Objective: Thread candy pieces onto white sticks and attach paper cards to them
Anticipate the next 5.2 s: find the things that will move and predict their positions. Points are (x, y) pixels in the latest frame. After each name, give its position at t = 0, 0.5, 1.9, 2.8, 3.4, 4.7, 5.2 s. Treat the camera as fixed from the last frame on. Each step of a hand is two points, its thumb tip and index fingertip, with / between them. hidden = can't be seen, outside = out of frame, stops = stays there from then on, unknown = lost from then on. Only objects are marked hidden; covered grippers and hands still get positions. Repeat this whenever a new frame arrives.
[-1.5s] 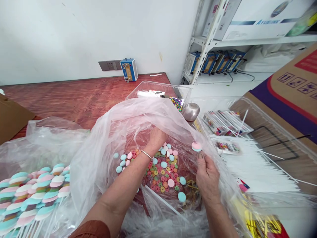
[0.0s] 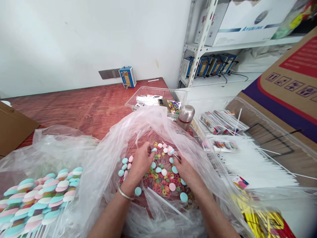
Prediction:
white stick with pink-blue marshmallow: (172, 153) (172, 152) (163, 176) (163, 177) (166, 173) (175, 167) (172, 168)
blue marshmallow candy: (154, 150) (155, 163) (153, 157) (159, 163) (161, 164) (172, 156) (168, 160)
left hand: (153, 153)/(154, 148) (154, 162)/(155, 160) (157, 160)/(155, 152) (161, 168)/(161, 159) (151, 161)/(155, 151) (170, 196)/(176, 191) (139, 173)/(140, 179)
right hand: (173, 158)/(170, 155) (171, 159)/(169, 153) (169, 188)/(167, 196) (163, 185)/(164, 195) (168, 181)/(167, 189) (174, 178)/(172, 180) (173, 181)/(170, 184)

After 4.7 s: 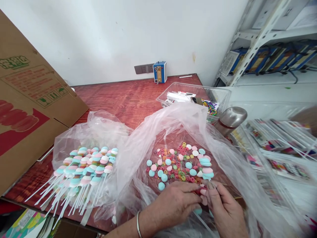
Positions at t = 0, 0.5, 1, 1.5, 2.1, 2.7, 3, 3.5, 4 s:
white stick with pink-blue marshmallow: (208, 174) (203, 175) (198, 177) (194, 179) (177, 186) (191, 179) (212, 177) (207, 179) (190, 182)
blue marshmallow candy: (205, 161) (199, 164) (192, 167) (189, 168) (171, 176) (186, 169) (209, 165) (202, 167) (184, 172)
left hand: (202, 204)/(209, 201) (165, 169)/(165, 174) (147, 162)/(152, 164) (146, 164)/(151, 164) (161, 167)/(158, 166) (174, 160)/(176, 154) (204, 202)/(212, 203) (158, 157)/(160, 158) (166, 160)/(170, 160)
right hand: (207, 186)/(202, 187) (204, 189)/(199, 190) (200, 190)/(196, 192) (197, 193)/(193, 193) (183, 198)/(180, 205) (196, 193)/(191, 194) (213, 192)/(207, 190) (210, 193)/(203, 191) (195, 194)/(193, 202)

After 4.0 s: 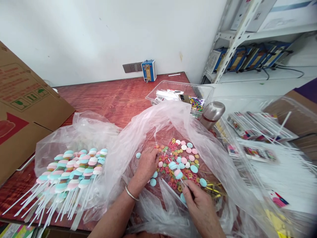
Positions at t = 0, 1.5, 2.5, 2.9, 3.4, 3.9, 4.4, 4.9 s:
blue marshmallow candy: (173, 165) (174, 169) (177, 162) (179, 164) (180, 164) (181, 165) (181, 164) (175, 160)
left hand: (156, 157)/(160, 156) (169, 165)/(173, 164) (172, 149)/(172, 151) (177, 155)/(175, 156) (177, 158)/(179, 157) (177, 160)/(179, 160) (176, 158)/(178, 158) (173, 147)/(177, 156)
right hand: (182, 184)/(181, 192) (179, 185)/(178, 196) (184, 179)/(183, 188) (184, 180)/(182, 188) (183, 178)/(179, 184) (182, 179)/(180, 187) (184, 177)/(182, 186) (183, 184)/(179, 188)

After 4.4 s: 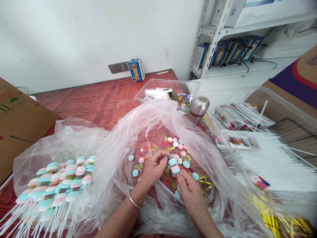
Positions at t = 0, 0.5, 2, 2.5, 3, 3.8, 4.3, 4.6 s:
white stick with pink-blue marshmallow: (175, 169) (169, 166) hidden hidden hidden (176, 175) stops
blue marshmallow candy: (173, 161) (166, 158) hidden hidden hidden (171, 166) stops
white-blue marshmallow candy: hidden hidden hidden (180, 139) (172, 153) (163, 151) (166, 154) (169, 155)
left hand: (167, 156)/(169, 156) (163, 146)/(169, 154) (168, 141)/(172, 141) (178, 141)/(183, 139) (174, 153)/(175, 150) (167, 154)/(165, 147) (169, 158)/(168, 150) (170, 160)/(171, 152)
right hand: (176, 174)/(176, 184) (176, 181)/(173, 185) unknown

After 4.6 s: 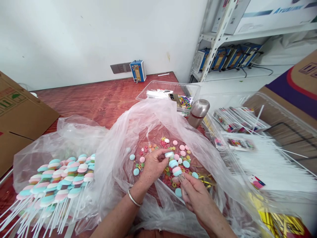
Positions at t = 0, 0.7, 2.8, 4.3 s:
white candy stick: hidden hidden (169, 189) (181, 166)
left hand: (170, 159)/(172, 152) (161, 145)/(167, 149) (133, 193)/(133, 178) (173, 162)/(174, 158)
right hand: (179, 176)/(174, 182) (174, 176)/(171, 179) (183, 210)/(180, 214) (174, 165)/(173, 163)

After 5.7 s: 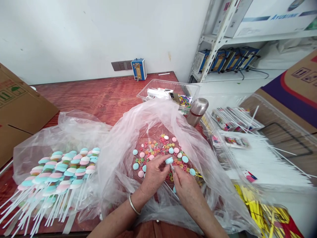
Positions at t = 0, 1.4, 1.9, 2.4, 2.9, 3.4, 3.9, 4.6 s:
white candy stick: (173, 169) (177, 165) (175, 165) (178, 169) (176, 170) (176, 170) (177, 169) (176, 161)
blue marshmallow candy: (169, 161) (175, 160) (173, 162) (176, 165) (174, 166) (174, 167) (176, 166) (174, 157)
left hand: (168, 164)/(173, 156) (164, 145)/(164, 144) (169, 153)/(170, 150) (169, 156)/(172, 154) (169, 158)/(173, 157) (168, 158)/(173, 156) (158, 138)/(162, 139) (164, 141)/(163, 143)
right hand: (175, 171)/(170, 175) (178, 168)/(178, 176) (177, 169)/(178, 179) (178, 170)/(177, 177) (175, 171)/(173, 177) (174, 171)/(173, 178) (177, 170)/(180, 179) (175, 161)/(178, 171)

